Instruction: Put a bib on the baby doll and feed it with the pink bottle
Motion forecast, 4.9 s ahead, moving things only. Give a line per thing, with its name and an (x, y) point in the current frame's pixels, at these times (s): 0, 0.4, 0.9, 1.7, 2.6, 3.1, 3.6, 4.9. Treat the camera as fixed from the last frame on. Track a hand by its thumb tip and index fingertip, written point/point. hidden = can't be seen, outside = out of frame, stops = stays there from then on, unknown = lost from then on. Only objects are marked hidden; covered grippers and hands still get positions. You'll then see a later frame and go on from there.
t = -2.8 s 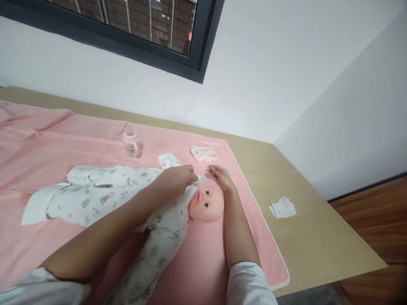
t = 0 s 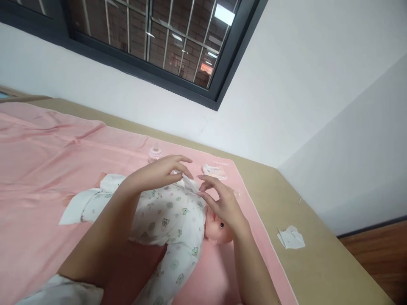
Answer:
white tissue: (191, 186) (211, 183) (213, 171) stops
pink baby bottle with handles: (155, 153) (155, 153) (155, 153) (155, 153) (155, 153) (167, 157) (183, 163) (198, 197)
clear bottle cap: hidden hidden hidden (240, 193) (237, 196) (237, 195) (251, 187) (213, 186)
left hand: (182, 174)/(191, 177) (141, 147)/(144, 140) (146, 149)/(148, 143) (146, 141)/(144, 134) (155, 159)/(143, 142) unknown
right hand: (201, 190)/(198, 176) (222, 178)/(215, 179) (221, 167)/(219, 161) (237, 189)/(249, 189) (233, 198)/(241, 190) (233, 196)/(242, 190) (243, 184)/(252, 182) (183, 214)/(215, 174)

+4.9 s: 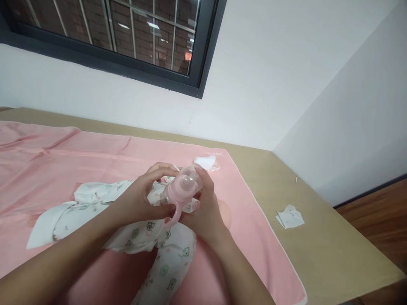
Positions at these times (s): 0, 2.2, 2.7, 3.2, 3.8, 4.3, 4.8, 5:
pink baby bottle with handles: (177, 194) (241, 179) (239, 178) stops
clear bottle cap: (189, 180) (247, 172) (246, 171) (246, 171) (246, 170) stops
right hand: (161, 216)/(191, 165) (238, 181)/(252, 169) (241, 183)/(255, 170) (245, 184)/(252, 174) (241, 182)/(251, 177) (237, 183)/(240, 179) (235, 185)/(240, 178) (234, 186)/(241, 177)

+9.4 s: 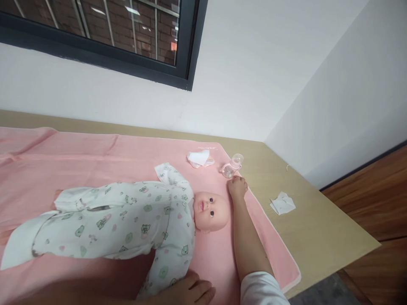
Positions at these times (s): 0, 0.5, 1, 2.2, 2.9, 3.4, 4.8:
pink baby bottle with handles: (231, 169) (231, 169) (231, 169) (230, 167) (210, 159) (164, 187) (151, 188)
clear bottle cap: (238, 159) (238, 159) (238, 159) (237, 160) (224, 156) (190, 177) (175, 191)
left hand: (208, 304)/(212, 292) outside/(212, 292) outside/(210, 294) outside/(211, 294) outside (159, 198)/(159, 162) (143, 194)/(161, 179)
right hand: (232, 180)/(234, 177) (232, 181)/(234, 177) (232, 181)/(234, 177) (231, 160)/(243, 155) (214, 163)/(223, 148) (175, 206)/(179, 166) (161, 201)/(160, 178)

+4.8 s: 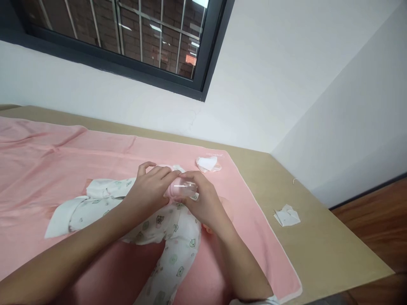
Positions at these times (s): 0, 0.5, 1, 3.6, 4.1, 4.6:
pink baby bottle with handles: (167, 185) (166, 185) (165, 185) hidden (148, 157) (148, 157)
clear bottle cap: (187, 190) (188, 190) (189, 187) (235, 184) stops
right hand: (177, 196)/(178, 176) (176, 196)/(179, 176) (175, 198)/(182, 177) (231, 179)/(239, 174) (227, 179)/(223, 175) (214, 188)/(209, 186)

